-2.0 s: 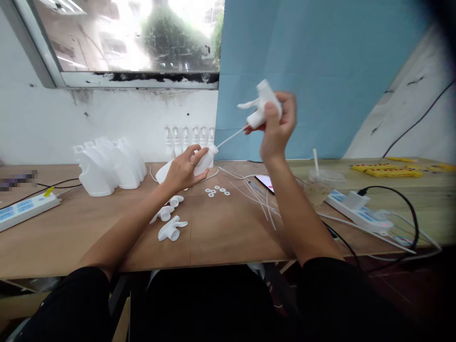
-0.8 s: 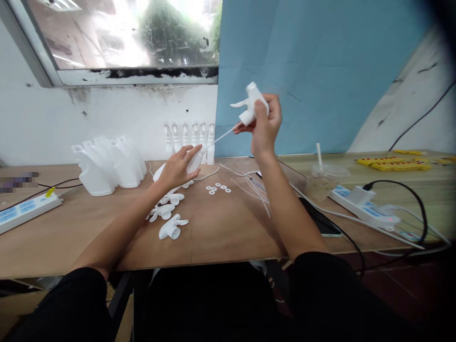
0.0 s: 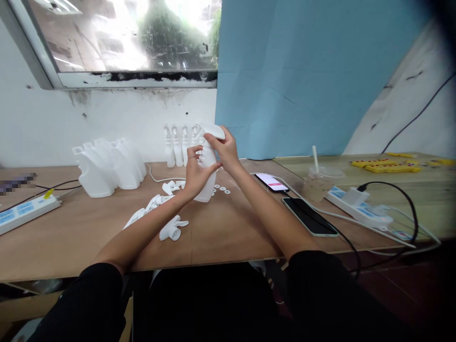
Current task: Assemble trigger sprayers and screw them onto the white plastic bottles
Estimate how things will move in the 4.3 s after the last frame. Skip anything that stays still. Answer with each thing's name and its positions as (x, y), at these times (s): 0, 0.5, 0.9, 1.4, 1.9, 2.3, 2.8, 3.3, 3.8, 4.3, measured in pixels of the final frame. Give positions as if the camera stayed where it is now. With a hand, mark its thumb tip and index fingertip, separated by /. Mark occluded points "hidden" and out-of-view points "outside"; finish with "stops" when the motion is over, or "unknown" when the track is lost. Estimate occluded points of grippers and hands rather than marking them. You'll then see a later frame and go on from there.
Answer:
white plastic bottle: (205, 179) (209, 184) (208, 185) (206, 187) (204, 190) stops
white trigger sprayer with tube: (211, 133) (209, 141) (207, 141) (204, 142) (203, 143) stops
left hand: (219, 163)/(202, 148) (221, 170)/(202, 159) (217, 171)/(199, 161) (192, 144)/(188, 147) (196, 138)/(196, 138) (195, 140)/(193, 142) (195, 141)/(193, 143) (196, 141)/(191, 145) stops
right hand: (205, 132)/(213, 137) (203, 144)/(211, 145) (201, 141)/(205, 143) (199, 146)/(207, 145) (206, 146)/(197, 156) (208, 150)/(201, 157) (199, 159)/(200, 159) (205, 154)/(201, 162) stops

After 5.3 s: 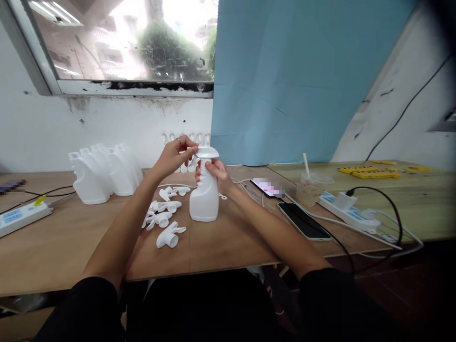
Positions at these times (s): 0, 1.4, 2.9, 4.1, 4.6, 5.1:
white plastic bottle: (204, 198) (213, 199) (157, 162) stops
white trigger sprayer with tube: (206, 153) (219, 154) (151, 141) stops
white trigger sprayer: (169, 235) (169, 235) (169, 235) (169, 235) (180, 233) (210, 214)
small white ring gasket: (224, 196) (224, 196) (224, 196) (224, 196) (224, 196) (219, 207)
left hand: (199, 149)/(194, 151) (205, 213)/(202, 210) (159, 172)/(154, 172) (171, 172)/(169, 169) (176, 248)/(182, 243) (211, 215)/(208, 215)
right hand: (206, 162)/(201, 164) (210, 175)/(205, 169) (242, 180)/(243, 185) (228, 202)/(221, 198) (223, 207)/(217, 201) (219, 205)/(218, 205)

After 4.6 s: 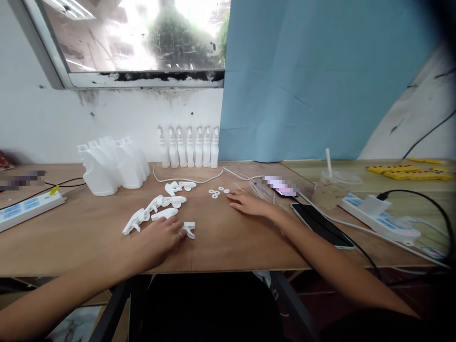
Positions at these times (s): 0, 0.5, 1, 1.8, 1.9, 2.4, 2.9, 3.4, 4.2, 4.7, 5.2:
white trigger sprayer: (183, 229) (215, 211) (213, 210) (214, 210) (214, 210) (211, 211) stops
small white ring gasket: (227, 191) (224, 206) (212, 212) (211, 206) (211, 206) hidden hidden hidden hidden hidden hidden
left hand: (179, 245)/(185, 239) (216, 213)/(213, 212) (210, 219)/(213, 207) (209, 210)/(207, 210) (210, 214)/(209, 208) (208, 215)/(207, 208) (207, 216)/(210, 202) (208, 216)/(213, 205) (208, 217)/(211, 207) (207, 216)/(209, 203) (207, 216)/(210, 203)
right hand: (230, 204)/(224, 198) (225, 202)/(224, 202) (216, 203)/(211, 205) (213, 202)/(209, 203) (214, 200)/(210, 201) (215, 210)/(206, 204) (214, 217)/(212, 205) (214, 216)/(212, 208) (215, 216)/(212, 209) (221, 201)/(216, 193) (248, 195)/(248, 196)

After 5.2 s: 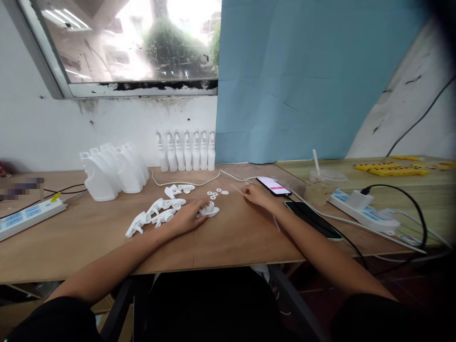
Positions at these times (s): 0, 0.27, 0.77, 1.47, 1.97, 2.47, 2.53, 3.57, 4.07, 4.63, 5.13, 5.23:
white trigger sprayer: (209, 211) (210, 210) (209, 211) (210, 211) (210, 212) (210, 212) (211, 212) (211, 212) (210, 212) (209, 213) (209, 208) (214, 201)
thin translucent dip tube: (255, 200) (254, 201) (247, 193) (236, 180) (219, 178) (223, 176) (226, 178) (215, 181) (210, 182) (199, 182) (204, 179) (213, 179)
left hand: (206, 216)/(209, 204) (207, 216)/(209, 205) (207, 217)/(210, 205) (207, 218)/(210, 203) (208, 219)/(210, 203) (208, 219)/(211, 202) (208, 219)/(211, 202) (208, 219)/(211, 201) (208, 219)/(210, 202) (209, 218)/(209, 200) (204, 200)/(205, 186) (182, 180)/(181, 168)

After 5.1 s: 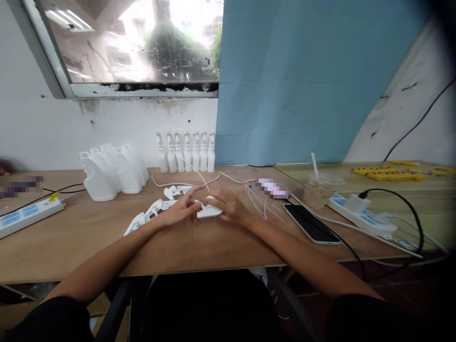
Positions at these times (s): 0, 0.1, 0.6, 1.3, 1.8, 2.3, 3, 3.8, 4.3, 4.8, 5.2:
white trigger sprayer: (208, 210) (213, 203) (227, 185) (265, 159) (263, 159) (274, 121) (218, 148) (204, 154) stops
white plastic bottle: (98, 180) (98, 180) (96, 178) (168, 180) (176, 185) (189, 185) (205, 191) (203, 200) stops
thin translucent dip tube: (203, 181) (212, 181) (222, 179) (234, 175) (231, 176) (237, 158) hidden hidden hidden hidden hidden
left hand: (204, 202)/(205, 188) (182, 181)/(180, 169) (105, 179)/(78, 175) (162, 192)/(164, 172) (170, 197)/(175, 177) (183, 199)/(189, 176) (214, 211)/(199, 179) (198, 147)/(196, 149) (195, 152)/(189, 153) stops
right hand: (215, 207)/(203, 202) (216, 203)/(208, 197) (225, 190)/(223, 180) (269, 156)/(257, 160) (266, 158)/(256, 162) (276, 125)/(261, 128) (214, 155)/(208, 161) (206, 156)/(194, 166) (206, 160)/(197, 162) (203, 162)/(195, 164) (199, 165)/(195, 166)

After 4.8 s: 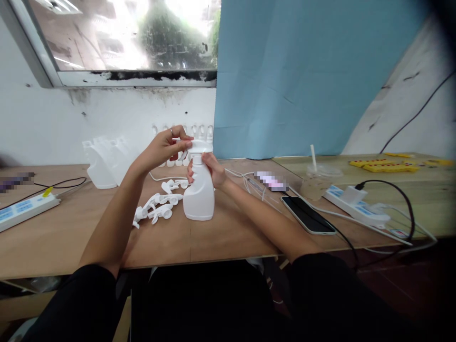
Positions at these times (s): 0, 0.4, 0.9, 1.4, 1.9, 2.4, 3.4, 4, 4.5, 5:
white trigger sprayer: (199, 146) (200, 147) (200, 148) (200, 148) (200, 147) (201, 147) (188, 102) (202, 133) (210, 130) (211, 133)
white plastic bottle: (199, 194) (199, 195) (199, 196) (199, 197) (199, 197) (201, 197) (191, 142) (202, 159) (209, 154) (209, 158)
left hand: (191, 146)/(184, 146) (192, 146)/(184, 147) (192, 147)/(184, 147) (194, 146)/(185, 146) (191, 141)/(191, 142) (184, 172)/(189, 168) (196, 161)/(189, 159) (174, 187)/(176, 186) (178, 190)/(179, 185) (177, 205)/(183, 197)
right hand: (201, 154)/(193, 157) (196, 158)/(192, 159) (200, 156)/(194, 159) (199, 157)/(193, 160) (193, 161)/(191, 162) (194, 171)/(186, 162) (182, 162)/(196, 142) (201, 162)/(207, 155) (205, 164)/(214, 156) (219, 184)/(218, 184)

